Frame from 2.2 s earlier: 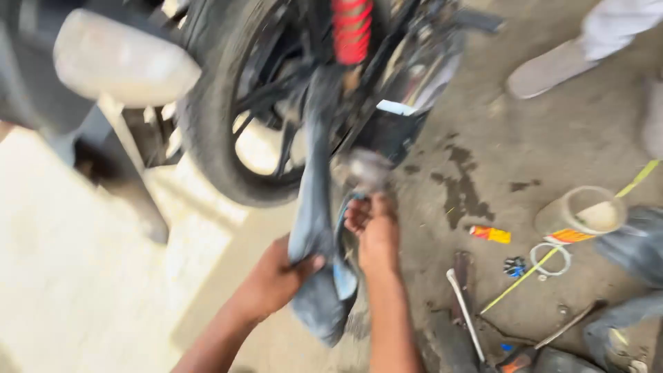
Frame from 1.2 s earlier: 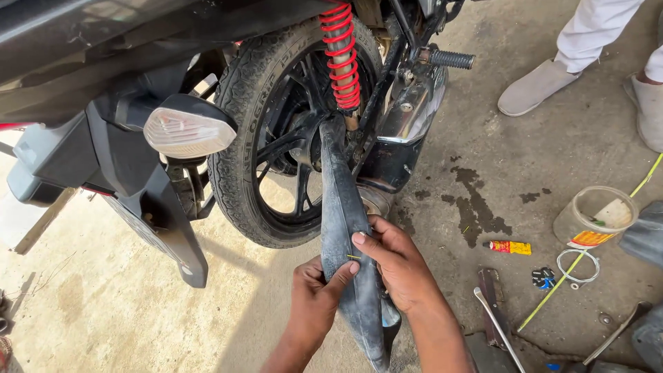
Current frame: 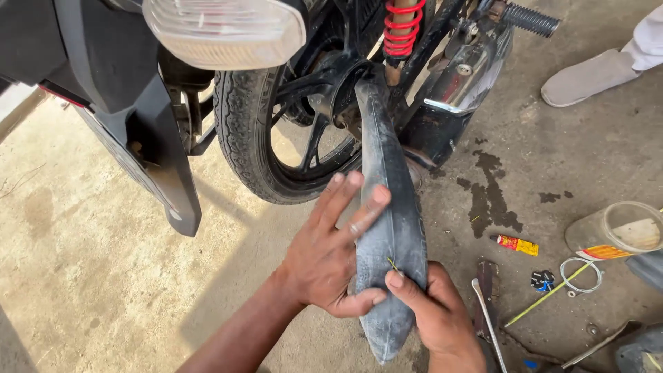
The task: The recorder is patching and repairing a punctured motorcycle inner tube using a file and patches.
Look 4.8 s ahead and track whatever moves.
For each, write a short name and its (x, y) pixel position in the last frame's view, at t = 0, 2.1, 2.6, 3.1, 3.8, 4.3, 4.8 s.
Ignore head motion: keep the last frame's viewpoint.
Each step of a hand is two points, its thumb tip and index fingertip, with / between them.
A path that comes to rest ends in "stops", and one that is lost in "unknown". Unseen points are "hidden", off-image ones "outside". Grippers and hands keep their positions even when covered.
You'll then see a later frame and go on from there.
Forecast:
grey rubber inner tube: (390, 228) (356, 193) (344, 202) (367, 235) (371, 228) (370, 217) (373, 213)
flat reddish-brown file: (487, 295) (487, 295) (487, 295) (487, 295) (487, 295) (487, 280) (523, 271)
left hand: (387, 287)/(377, 205) (369, 233)/(370, 222) (361, 236)/(337, 235) (387, 262)/(364, 262) (383, 257)/(373, 253) (388, 256)/(381, 247) (389, 256)/(377, 250)

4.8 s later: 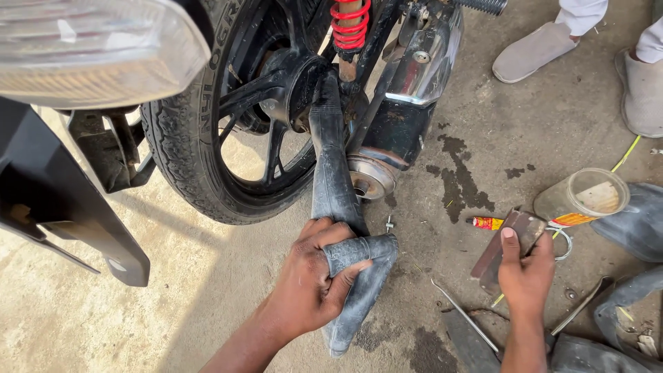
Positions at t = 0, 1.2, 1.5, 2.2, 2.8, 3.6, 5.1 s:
grey rubber inner tube: (344, 223) (328, 220) (323, 217) (328, 206) (328, 209) (319, 202) (318, 200)
flat reddish-brown file: (508, 251) (385, 277) (383, 282) (369, 257) (371, 275) (368, 256) (365, 311)
left hand: (369, 269)/(355, 263) (351, 267)/(331, 274) (353, 269)/(337, 272) (359, 260)/(335, 277) (362, 254)/(345, 262) (358, 250)/(339, 261) (361, 251)/(350, 253)
right hand: (495, 235)/(508, 231) (373, 204)/(370, 179) (355, 197)/(345, 189) (347, 171)/(342, 170) (350, 184)/(345, 177) (357, 158)/(359, 155) (360, 155)/(361, 148)

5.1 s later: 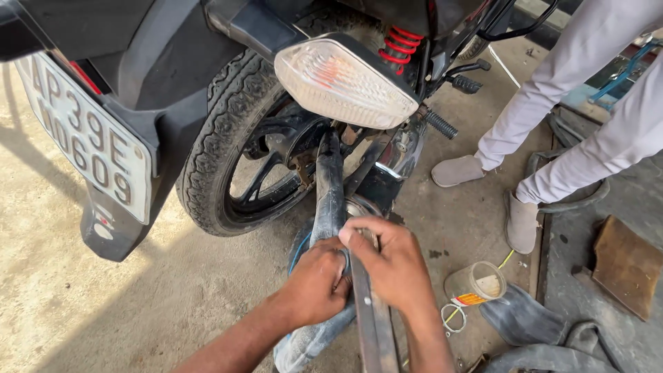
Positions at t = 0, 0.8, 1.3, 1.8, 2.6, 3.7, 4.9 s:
flat reddish-brown file: (371, 311) (382, 248) (374, 284) (391, 257) (406, 238) (404, 304) (398, 253)
right hand: (384, 195)/(382, 191) (383, 195)/(383, 191) (381, 199)/(379, 194) (399, 190)/(399, 186) (406, 191)/(405, 185) (398, 200)/(392, 199) (413, 191)/(407, 190)

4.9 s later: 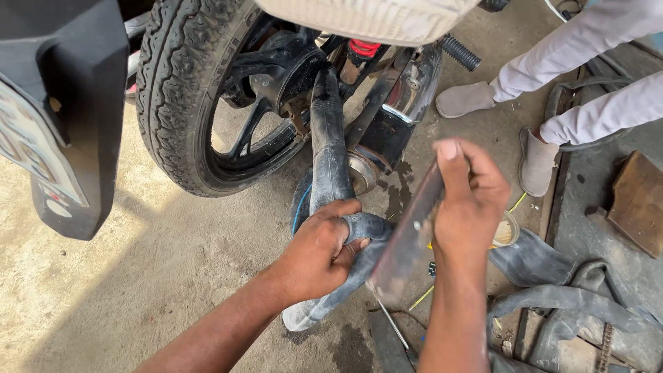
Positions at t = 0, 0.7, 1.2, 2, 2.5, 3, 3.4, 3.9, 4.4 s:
grey rubber inner tube: (334, 195) (335, 195) (337, 193) (358, 220) (362, 222) (359, 204) (361, 205) (366, 211) (373, 207)
flat reddish-brown file: (410, 233) (415, 242) (451, 292) (388, 330) (376, 337) (354, 319) (366, 332) (380, 342) (369, 330)
left hand: (357, 248)/(335, 257) (366, 246)/(334, 258) (366, 270)/(351, 271) (385, 306)/(335, 286) (395, 314)/(363, 268) (376, 276)/(397, 219) (389, 296)/(391, 263) (400, 321)/(338, 296) (403, 282)/(410, 255)
right hand: (430, 158)/(422, 156) (432, 157)/(430, 151) (524, 237)/(491, 213) (427, 293)/(404, 296) (422, 298)/(400, 301) (393, 283)/(364, 271) (411, 307)/(376, 286) (424, 342)/(380, 327) (403, 320)/(369, 313)

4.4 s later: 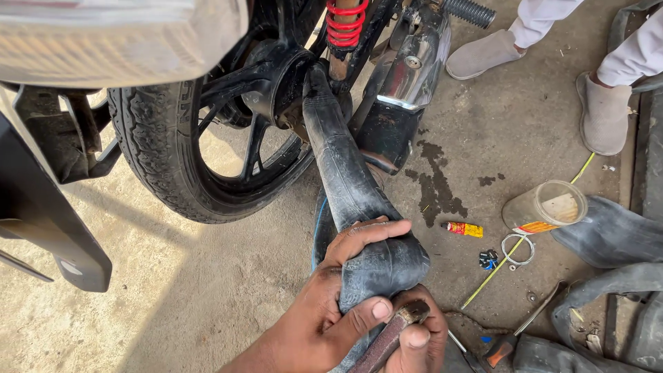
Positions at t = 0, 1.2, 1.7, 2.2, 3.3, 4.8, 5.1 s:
grey rubber inner tube: (363, 212) (319, 209) (322, 210) (318, 210) (315, 214) (324, 215) (326, 212)
flat reddish-brown file: (385, 342) (381, 237) (405, 308) (383, 237) (387, 270) (388, 260) (379, 306)
left hand: (383, 309)/(399, 269) (360, 268)/(345, 261) (365, 267)/(350, 264) (361, 265)/(342, 263) (354, 255)/(329, 266) (369, 280)/(358, 274) (368, 292)/(366, 280)
right hand: (417, 332)/(388, 320) (372, 158)/(364, 161) (362, 180)/(353, 181) (373, 157)/(367, 156) (399, 151)/(387, 146) (380, 175)/(377, 173) (380, 198)/(380, 197)

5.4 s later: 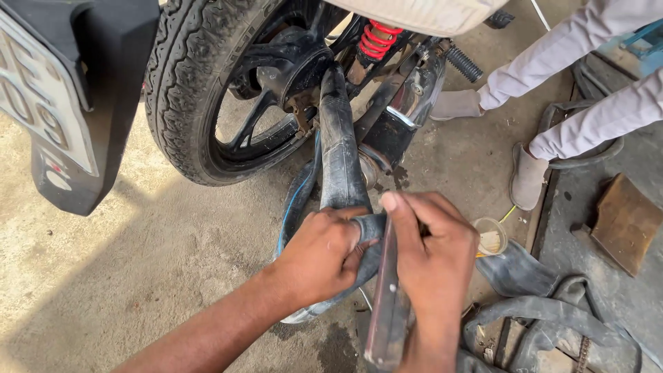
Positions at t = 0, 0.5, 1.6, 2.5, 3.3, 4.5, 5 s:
grey rubber inner tube: (344, 195) (334, 184) (335, 188) (335, 187) (359, 199) (396, 196) (396, 192)
flat reddish-brown file: (387, 290) (405, 239) (381, 266) (400, 277) (391, 332) hidden hidden
left hand: (351, 248)/(364, 241) (353, 249)/(356, 241) (352, 253)/(353, 246) (350, 264)/(350, 257) (369, 279)/(352, 272) (398, 251)/(411, 221) (398, 251)/(412, 226)
right hand: (418, 184)/(413, 180) (434, 160)/(425, 166) (414, 166)/(412, 164) (462, 158)/(444, 158) (410, 288)/(388, 271) unknown

